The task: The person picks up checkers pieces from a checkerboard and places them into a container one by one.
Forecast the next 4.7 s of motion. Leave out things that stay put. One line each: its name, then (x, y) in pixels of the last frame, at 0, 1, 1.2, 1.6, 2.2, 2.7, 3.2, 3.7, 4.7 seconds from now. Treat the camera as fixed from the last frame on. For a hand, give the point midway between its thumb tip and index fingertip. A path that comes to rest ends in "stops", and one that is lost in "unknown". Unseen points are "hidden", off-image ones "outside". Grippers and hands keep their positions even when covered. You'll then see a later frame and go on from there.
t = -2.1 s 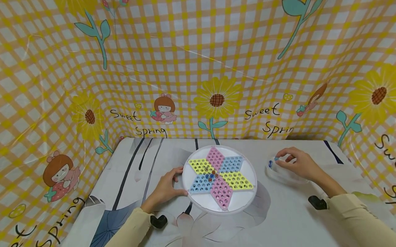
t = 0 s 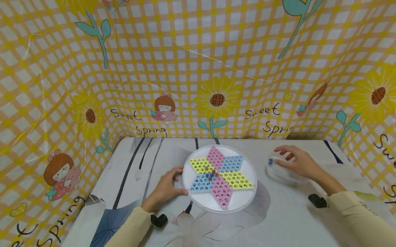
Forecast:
right hand: (283, 156) (275, 152) (274, 152) (267, 152) (253, 151) (241, 152) (225, 155) (217, 159) (216, 168)

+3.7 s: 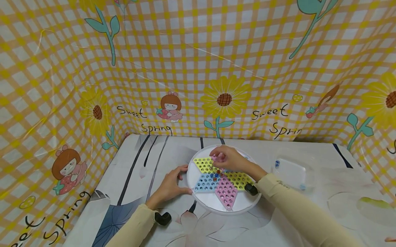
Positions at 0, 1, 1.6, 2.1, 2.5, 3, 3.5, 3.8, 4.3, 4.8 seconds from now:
clear glass marble: (212, 169) (211, 169) (211, 168) (211, 168) (210, 163) (210, 154) (212, 153) (217, 154) (236, 153) (258, 153)
right hand: (222, 160) (221, 169) (221, 169) (221, 169) (220, 164) (220, 155) (222, 155) (226, 154) (245, 155) (268, 154)

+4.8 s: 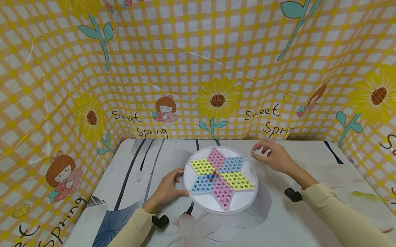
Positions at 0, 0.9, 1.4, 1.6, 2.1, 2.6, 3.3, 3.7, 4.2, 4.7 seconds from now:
clear glass marble: (252, 152) (272, 157) (274, 161) (274, 162) (274, 162) hidden hidden hidden hidden hidden
right hand: (262, 153) (281, 157) (283, 161) (283, 162) (282, 163) (280, 160) (279, 160) (277, 155) (268, 152) (258, 153)

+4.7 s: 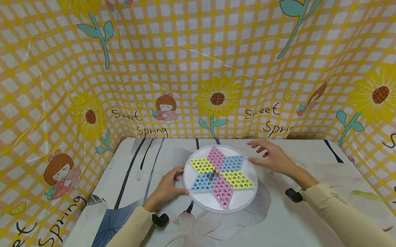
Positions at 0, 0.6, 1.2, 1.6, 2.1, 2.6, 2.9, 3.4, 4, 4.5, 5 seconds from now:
red glass marble: (218, 175) (218, 175) (218, 175) (218, 175) (218, 175) (217, 174) (217, 174) (218, 174) (218, 172) (215, 165) (214, 162)
right hand: (258, 152) (247, 154) (237, 159) (230, 165) (227, 171) (227, 173) (228, 175) (228, 175) (228, 173) (226, 165) (224, 163)

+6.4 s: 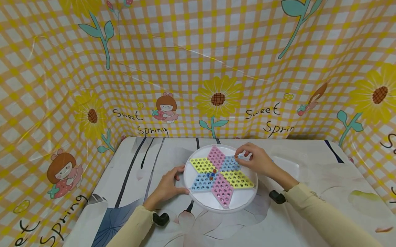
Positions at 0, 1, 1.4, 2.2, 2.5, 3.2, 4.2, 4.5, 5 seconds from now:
red glass marble: (236, 158) (270, 155) (272, 157) (274, 160) (274, 160) hidden hidden hidden hidden
right hand: (245, 158) (278, 156) (281, 157) (283, 161) (283, 160) (282, 157) (268, 150) (260, 149) (247, 149)

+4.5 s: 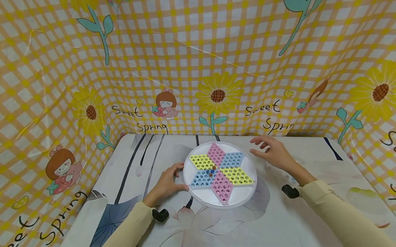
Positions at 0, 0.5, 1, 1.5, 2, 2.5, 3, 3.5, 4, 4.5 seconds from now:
right hand: (260, 146) (247, 146) (239, 148) (233, 152) (226, 158) (223, 164) (224, 167) (225, 168) (225, 168) (224, 165)

